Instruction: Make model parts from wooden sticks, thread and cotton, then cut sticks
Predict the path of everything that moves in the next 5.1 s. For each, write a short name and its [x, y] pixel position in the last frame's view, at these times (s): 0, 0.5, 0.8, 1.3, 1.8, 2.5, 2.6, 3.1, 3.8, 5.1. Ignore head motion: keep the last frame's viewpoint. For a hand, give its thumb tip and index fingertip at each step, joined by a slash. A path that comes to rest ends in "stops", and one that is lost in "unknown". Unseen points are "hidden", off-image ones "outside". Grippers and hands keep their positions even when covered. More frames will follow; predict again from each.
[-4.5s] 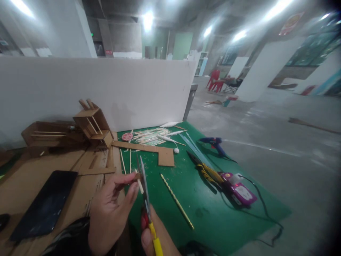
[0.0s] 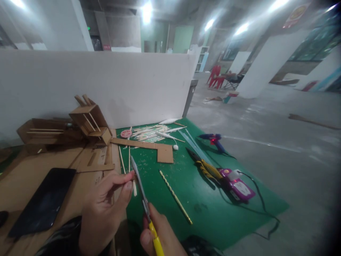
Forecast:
left hand: [129, 184]/[132, 180] [128, 183]/[131, 182] [129, 181]/[128, 177] [129, 182]/[129, 181] [128, 182]/[127, 183] [133, 181]/[134, 173] stops
right hand: [143, 233]/[142, 208] [141, 234]/[140, 217] [143, 232]/[140, 212] [145, 227]/[141, 204] [141, 232]/[144, 203] [146, 224]/[139, 209] [146, 225]/[138, 210] [146, 228]/[144, 203] [143, 226]/[142, 212] unknown

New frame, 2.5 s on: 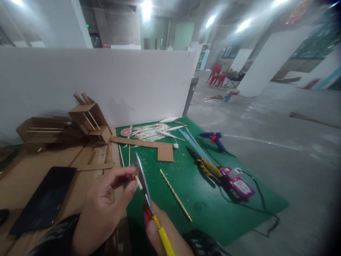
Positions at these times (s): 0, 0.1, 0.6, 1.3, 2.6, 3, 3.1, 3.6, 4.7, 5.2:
left hand: [133, 180]/[134, 171] [133, 180]/[135, 171] [133, 182]/[134, 174] [131, 182]/[134, 173] [134, 180]/[133, 173] [133, 180]/[133, 173] [134, 180]/[133, 173] [132, 180]/[132, 173] [133, 182]/[133, 176] [133, 183]/[131, 178]
right hand: [146, 222]/[140, 207] [146, 223]/[138, 208] [146, 226]/[144, 201] [143, 224]/[142, 210] unknown

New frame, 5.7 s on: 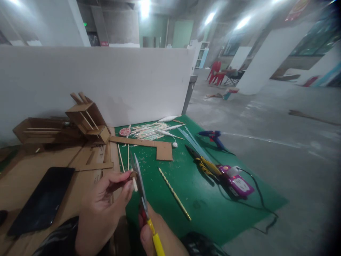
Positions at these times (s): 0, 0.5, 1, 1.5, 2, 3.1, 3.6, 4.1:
right hand: [138, 226]/[134, 208] [142, 229]/[140, 203] [141, 231]/[139, 212] [142, 223]/[136, 212] [143, 228]/[140, 204] [144, 223]/[143, 214] [141, 224]/[141, 218] [145, 231]/[139, 213]

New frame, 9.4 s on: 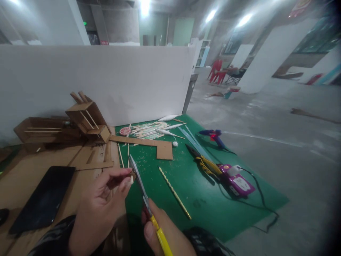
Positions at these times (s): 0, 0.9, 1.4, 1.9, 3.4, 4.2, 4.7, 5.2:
scissors with red and yellow handles: [149, 209] [147, 210] [147, 209] [148, 211] [146, 213] [145, 212] [177, 199] [174, 206]
short wooden stick with small cardboard disc: [132, 176] [132, 177] [131, 177] [132, 179] [131, 179] [130, 180] [123, 202] [117, 182]
left hand: [130, 180]/[130, 173] [130, 182]/[128, 176] [130, 181]/[126, 174] [127, 182]/[126, 177] [126, 179]/[127, 175] [126, 179]/[126, 174] [120, 197]/[124, 199] [133, 178]/[133, 176]
right hand: [145, 225]/[139, 213] [141, 225]/[139, 213] [141, 227]/[140, 216] [141, 227]/[139, 210] [139, 231]/[138, 221] [135, 226]/[141, 228] [168, 206]/[182, 213] [179, 215]/[181, 203]

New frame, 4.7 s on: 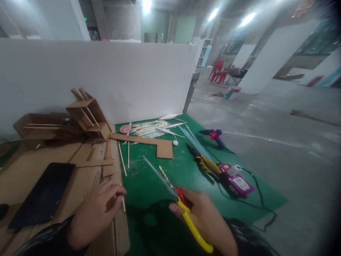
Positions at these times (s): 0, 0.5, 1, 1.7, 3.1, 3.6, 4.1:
scissors with red and yellow handles: [176, 197] [174, 205] [166, 210] [153, 203] stops
short wooden stick with small cardboard disc: [123, 200] [117, 180] [113, 165] hidden [118, 164] stops
left hand: [120, 194]/[124, 196] [133, 176]/[133, 174] [137, 173]/[138, 174] [142, 153]/[141, 153] [79, 139]/[77, 143] [62, 112]/[61, 114] [66, 117]/[62, 118]
right hand: [169, 204]/[182, 211] [178, 214]/[180, 202] [178, 224]/[176, 213] [164, 158]/[163, 159] [130, 138]/[131, 134] [124, 138]/[125, 134] [131, 131]/[132, 128]

